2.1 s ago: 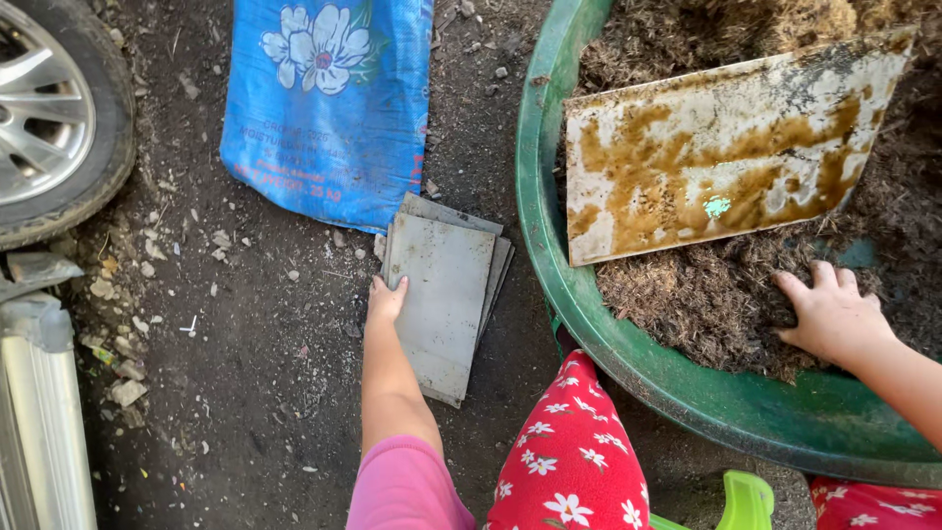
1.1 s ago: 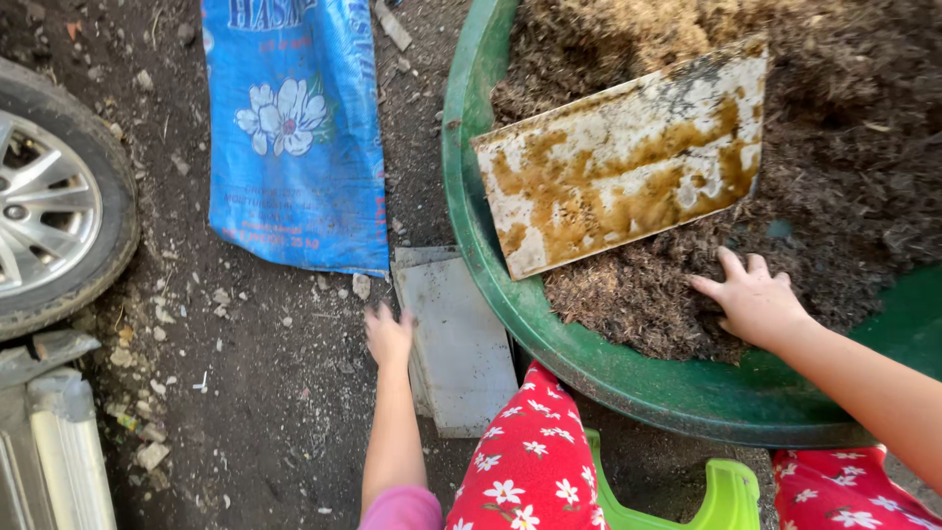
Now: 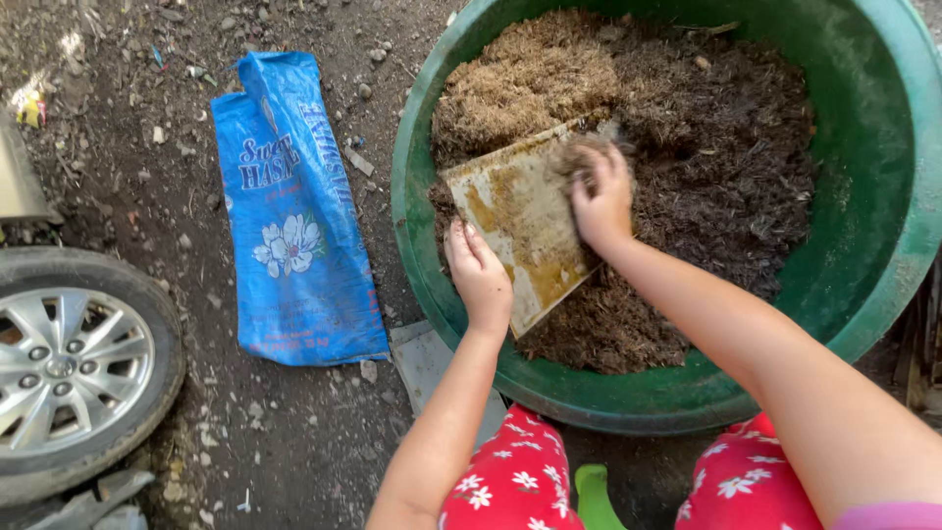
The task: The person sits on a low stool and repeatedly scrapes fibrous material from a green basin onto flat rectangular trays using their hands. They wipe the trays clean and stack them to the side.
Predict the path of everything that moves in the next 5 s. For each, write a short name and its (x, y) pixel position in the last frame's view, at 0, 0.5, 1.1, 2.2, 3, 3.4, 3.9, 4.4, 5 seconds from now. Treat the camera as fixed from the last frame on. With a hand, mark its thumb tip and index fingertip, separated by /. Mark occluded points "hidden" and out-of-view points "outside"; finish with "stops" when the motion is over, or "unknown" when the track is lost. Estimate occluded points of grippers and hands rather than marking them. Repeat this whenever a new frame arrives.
stained white rectangular tray: (530, 221) (521, 241) (528, 227) (551, 219) (551, 210) (556, 213) (539, 220) (546, 202) (578, 266)
clump of brown fiber: (589, 156) (547, 173) (529, 232) (654, 203) (540, 243) (503, 129) (535, 159) (554, 233) (566, 237)
left hand: (475, 229)/(465, 216) (470, 258)/(459, 246) (468, 262)/(453, 249) (496, 237)/(494, 222) (485, 227)/(490, 210) (491, 223)/(499, 207) (469, 243)/(465, 217) (478, 215)/(479, 201) (515, 231)/(507, 236)
right hand: (576, 177)/(587, 147) (542, 187)/(543, 155) (529, 261)/(525, 213) (650, 214)/(658, 176) (542, 259)/(528, 214) (508, 172)/(487, 131) (536, 184)/(512, 158) (561, 253)/(533, 221) (555, 236)/(573, 211)

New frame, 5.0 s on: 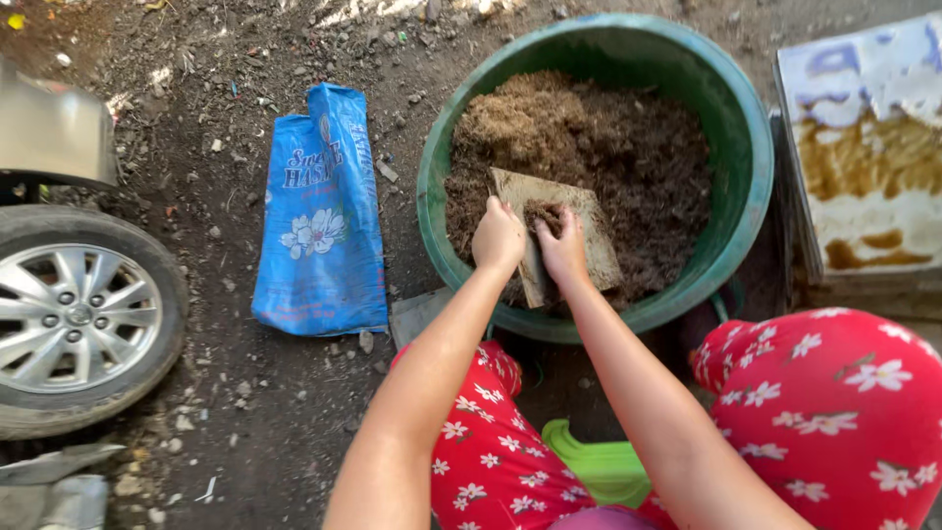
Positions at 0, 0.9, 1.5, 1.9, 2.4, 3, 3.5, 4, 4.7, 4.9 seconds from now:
stained white rectangular tray: (553, 230) (552, 245) (565, 243) (561, 260) (522, 234) (514, 226) (538, 242) (563, 253) (549, 271) (543, 270)
clump of brown fiber: (546, 222) (611, 270) hidden hidden hidden hidden (618, 249) (541, 245) (597, 286) (579, 274)
left hand: (510, 202)/(504, 211) (509, 205)/(515, 218) (534, 208)/(520, 206) (523, 232)/(512, 225) (471, 208)/(465, 204) (473, 213)/(463, 202) (497, 230)/(487, 220) (508, 227)/(519, 228) (497, 251)/(497, 245) (489, 254)/(486, 251)
right hand: (538, 218)/(552, 205) (602, 274)/(611, 270) (632, 327)/(616, 311) (641, 341)/(629, 327) (609, 349)/(615, 330) (589, 355)/(572, 307) (593, 265)/(612, 241) (535, 256)/(542, 243) (586, 282)/(600, 281) (561, 272)/(573, 271)

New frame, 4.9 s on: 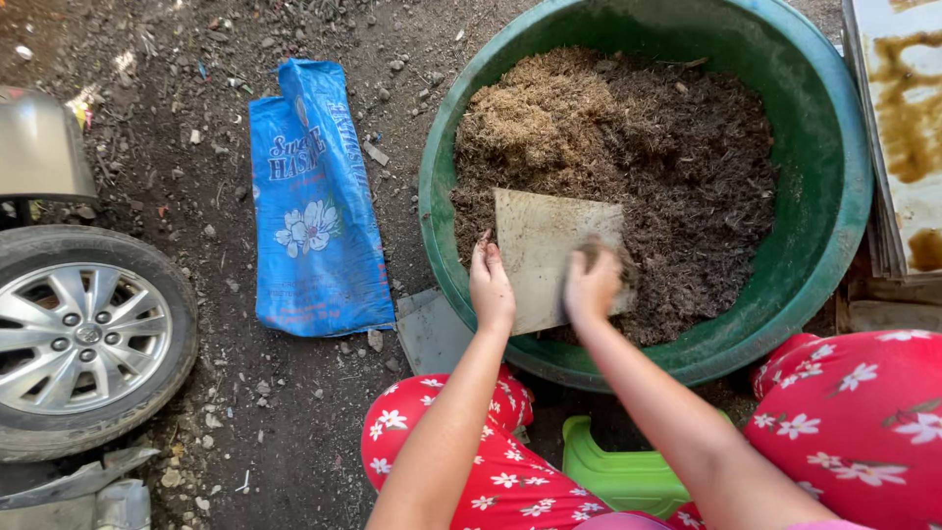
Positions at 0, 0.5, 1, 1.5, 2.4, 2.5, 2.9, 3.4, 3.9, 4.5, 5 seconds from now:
stained white rectangular tray: (553, 258) (552, 267) (557, 259) (558, 262) (551, 249) (547, 252) (541, 267) (541, 263) (542, 265) (569, 234) (576, 223)
clump of brown fiber: (595, 256) (611, 225) (601, 191) (618, 222) (653, 269) (635, 243) (613, 241) (624, 211) (616, 192) (610, 256) (604, 215)
left hand: (492, 246)/(489, 240) (503, 255)/(499, 245) (516, 243)/(509, 225) (521, 244)/(500, 223) (490, 239)/(483, 229) (487, 248)/(481, 243) (481, 273)/(473, 270) (486, 263)/(473, 260) (491, 260)/(476, 256) (515, 225)/(514, 219) (530, 202)/(525, 183)
right hand: (574, 255)/(588, 252) (582, 215)/(596, 222) (578, 188)/(589, 189) (607, 220)/(623, 204) (627, 269)/(645, 249) (603, 248)/(628, 228) (588, 250)/(589, 224) (607, 213)/(612, 197) (605, 190)/(613, 185) (607, 249)/(624, 247) (594, 200)/(608, 188)

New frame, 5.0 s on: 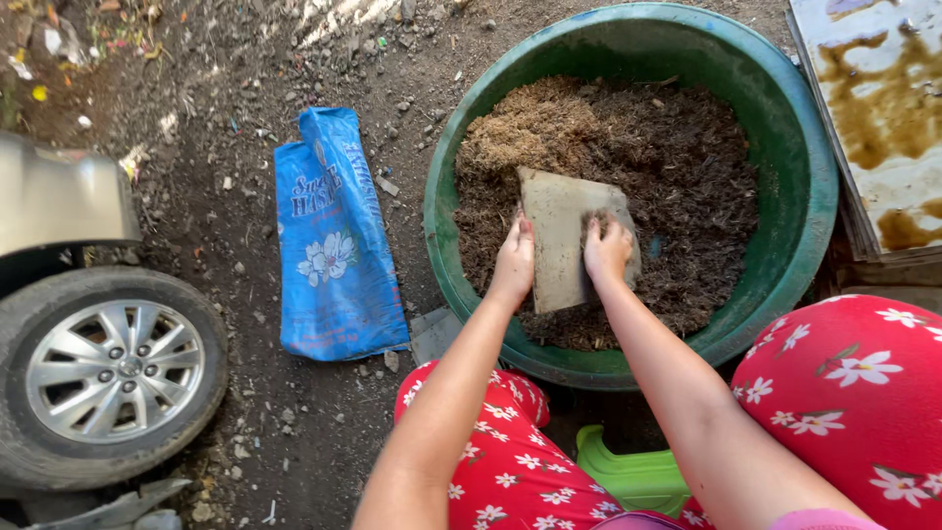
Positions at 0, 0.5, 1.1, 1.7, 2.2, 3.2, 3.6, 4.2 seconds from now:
stained white rectangular tray: (571, 236) (576, 227) (576, 225) (581, 230) (602, 220) (539, 224) (573, 254) (582, 242)
clump of brown fiber: (601, 228) (557, 257) (552, 246) hidden hidden (655, 283) (685, 208) (557, 243)
left hand: (526, 218)/(522, 202) (502, 212)/(517, 189) (497, 214)/(527, 195) (545, 217)/(527, 205) (562, 221)/(562, 207) (458, 225)/(458, 230) (493, 252)/(455, 263) (529, 255)/(494, 228)
right hand: (589, 214)/(603, 203) (557, 267)/(553, 253) (555, 264)/(545, 237) (613, 238)/(614, 241) (604, 346)/(584, 304) (642, 298)/(646, 266) (668, 226)/(694, 185) (537, 260)/(545, 234)

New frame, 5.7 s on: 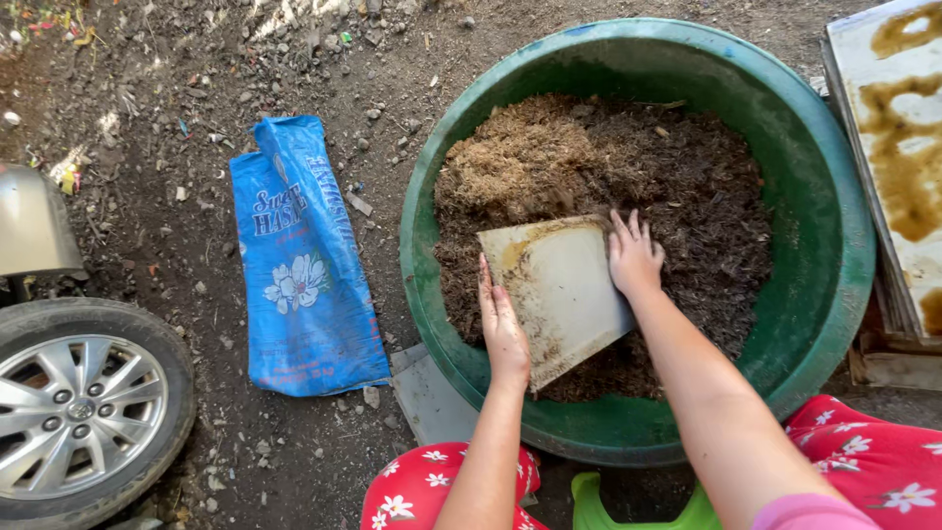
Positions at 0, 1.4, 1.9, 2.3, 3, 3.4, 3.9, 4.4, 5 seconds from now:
stained white rectangular tray: (559, 297) (559, 284) (561, 280) (560, 277) (568, 272) (575, 274) (582, 269) (581, 260) (574, 270)
clump of brown fiber: (626, 230) (645, 281) (511, 216) (545, 319) (556, 308) (574, 326) (592, 346) (608, 362) (591, 261)
left hand: (495, 284)/(483, 257) (493, 271)/(483, 243) (477, 274)/(487, 244) (469, 281)/(489, 257) (485, 271)/(498, 237) (502, 261)/(505, 230) (520, 258)/(530, 244) (516, 247)/(523, 233) (511, 262)/(519, 240)
right hand: (604, 230)/(605, 205) (640, 268)/(656, 270) (505, 221)/(513, 217) (541, 307)/(544, 302) (549, 306)/(547, 298) (643, 309)/(667, 305) (543, 378)/(561, 356) (601, 379)/(600, 346) (580, 268)/(594, 250)

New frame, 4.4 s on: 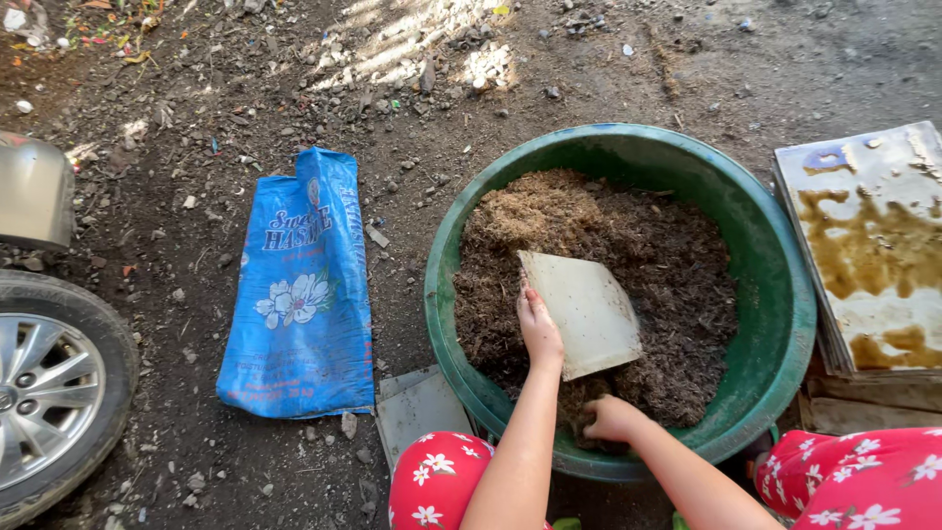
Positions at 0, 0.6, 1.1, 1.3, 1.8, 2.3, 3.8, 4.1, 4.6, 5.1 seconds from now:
stained white rectangular tray: (581, 311) (576, 316) (569, 323) (565, 324) (576, 322) (566, 322) (560, 336) (562, 327) (557, 333) (567, 317)
clump of brown fiber: (589, 418) (586, 316) (556, 345) (595, 337) (524, 269) (526, 309) (633, 348) (537, 360) hidden hidden
left hand: (529, 289)/(531, 283) (526, 299)/(529, 286) (511, 307)/(511, 300) (510, 304)/(503, 300) (499, 307)/(515, 294) (501, 308)/(512, 307) (506, 323)/(487, 312) (484, 321)/(488, 318) (496, 319)/(491, 321) (498, 293)/(503, 288)
right hand: (582, 432)/(581, 404) (577, 319)/(588, 308) (560, 354)/(558, 338) (584, 342)/(588, 336) (524, 279)/(527, 262) (524, 317)/(526, 302) (628, 346)/(635, 346) (543, 362)/(549, 355) (608, 303)/(615, 300) (539, 361)/(532, 332)

